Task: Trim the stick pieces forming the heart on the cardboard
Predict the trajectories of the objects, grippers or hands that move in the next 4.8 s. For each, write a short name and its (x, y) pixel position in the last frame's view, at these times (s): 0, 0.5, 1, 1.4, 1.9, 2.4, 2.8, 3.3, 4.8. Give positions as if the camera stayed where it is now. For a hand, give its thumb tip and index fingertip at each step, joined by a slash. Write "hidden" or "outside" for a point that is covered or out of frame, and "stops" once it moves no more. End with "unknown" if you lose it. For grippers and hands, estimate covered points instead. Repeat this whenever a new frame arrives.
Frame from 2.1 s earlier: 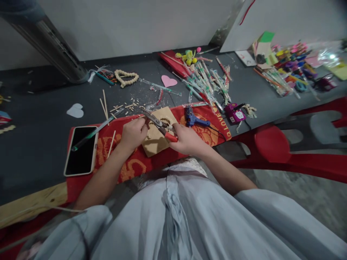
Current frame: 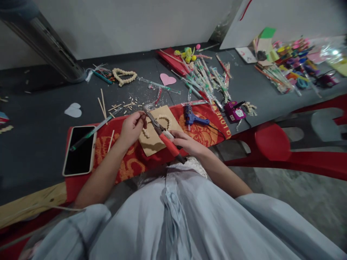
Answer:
left hand: (145, 117)/(146, 119) (145, 118)/(146, 122) (150, 117)/(148, 121) (150, 118)/(148, 119) (143, 120)/(147, 122) (145, 121)/(148, 124) (146, 122)/(148, 122) (144, 122)/(146, 128) (145, 122)/(148, 125)
right hand: (168, 140)/(164, 140) (166, 144)/(165, 141) (165, 146)/(163, 138) (169, 142)/(168, 134) (170, 142)/(169, 136) stops

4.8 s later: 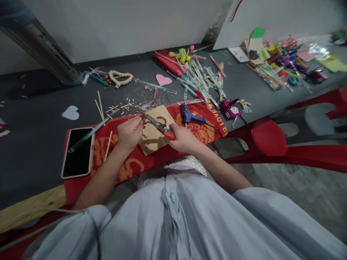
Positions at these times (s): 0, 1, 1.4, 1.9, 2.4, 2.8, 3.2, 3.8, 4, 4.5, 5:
red-handled metal shears: (162, 129) (161, 128) (160, 128) (159, 124) (159, 124) (159, 123) (156, 124) (154, 120) (154, 117) (151, 119) (151, 120)
left hand: (142, 122)/(146, 124) (143, 121)/(146, 125) (144, 120)/(146, 124) (139, 117)/(142, 123) (138, 116)/(141, 123) (140, 116)/(140, 121) (137, 115)/(140, 119) (138, 112)/(139, 118) (136, 110)/(139, 115) (134, 112)/(138, 112) (131, 112)/(133, 115)
right hand: (168, 139)/(168, 135) (168, 139)/(168, 133) (167, 138)/(168, 134) (166, 136)/(167, 131) (165, 136)/(167, 130) (167, 135)/(166, 130) (163, 135)/(162, 129) (159, 130)/(161, 126) (159, 127)/(162, 124) (162, 126)/(164, 120) (162, 128)/(163, 121)

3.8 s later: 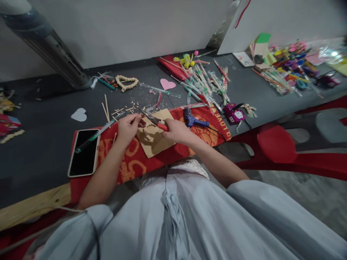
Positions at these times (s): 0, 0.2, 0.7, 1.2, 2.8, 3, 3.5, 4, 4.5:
red-handled metal shears: (157, 123) (157, 120) (154, 122) (154, 123) (151, 126) (150, 127) (152, 115) (147, 118) (147, 116)
left hand: (142, 115)/(144, 121) (141, 114)/(143, 118) (138, 115)/(142, 115) (136, 115)/(138, 117) (134, 117)/(138, 118) (134, 117)/(137, 118) (150, 120)/(143, 126) (151, 125)/(140, 128) (155, 124)/(141, 124)
right hand: (163, 133)/(164, 129) (162, 130)/(166, 127) (165, 129)/(168, 123) (165, 131)/(167, 124) (161, 136)/(161, 134) (160, 137)/(160, 134) (157, 125)/(158, 125) (156, 125)/(157, 127) (153, 121)/(154, 124)

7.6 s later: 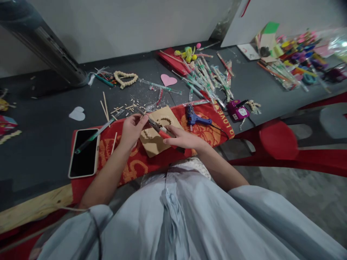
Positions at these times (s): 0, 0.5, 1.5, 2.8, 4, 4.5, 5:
red-handled metal shears: (159, 129) (163, 130) (164, 129) (167, 124) (180, 118) (182, 114) (184, 115)
left hand: (148, 116)/(145, 118) (152, 119)/(149, 120) (145, 123)/(148, 123) (143, 117)/(145, 121) (153, 60)/(153, 60) (153, 61)/(154, 62) (150, 74)/(149, 73)
right hand: (161, 141)/(162, 135) (169, 140)/(169, 134) (170, 138)/(171, 134) (171, 134)/(174, 131) (189, 127)/(188, 126) stops

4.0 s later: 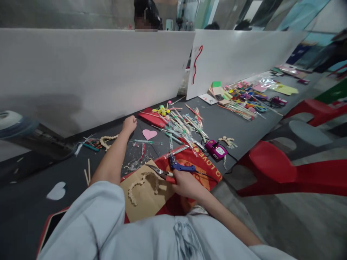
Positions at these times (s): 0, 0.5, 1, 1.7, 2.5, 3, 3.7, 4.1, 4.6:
red-handled metal shears: (164, 175) (165, 170) (167, 171) (159, 182) (147, 198) (145, 203) (146, 202) (145, 203) (144, 205)
short wooden stick piece: hidden hidden hidden (144, 195) (125, 194) (124, 186) (128, 190) stops
left hand: (136, 123)/(136, 123) (137, 122)/(137, 122) (134, 135)/(133, 135) (145, 195)/(133, 202) (126, 196)/(129, 199) (126, 186)/(128, 190) (128, 190)/(129, 188) (126, 189)/(126, 190) (127, 190)/(129, 189)

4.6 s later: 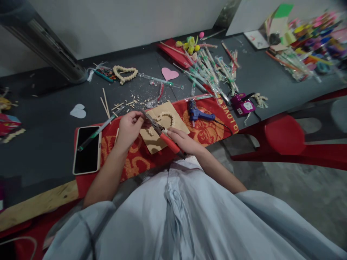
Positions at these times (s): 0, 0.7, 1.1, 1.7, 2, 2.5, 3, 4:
left hand: (145, 117)/(147, 117) (160, 124)/(157, 122) (153, 118)/(152, 122) (144, 121)/(146, 118) (143, 121)/(145, 121) (141, 121)/(145, 125) (143, 121)/(144, 127) (144, 119)/(145, 126)
right hand: (165, 132)/(166, 139) (162, 137)/(165, 140) (167, 142)/(166, 137) (169, 141)/(170, 137) stops

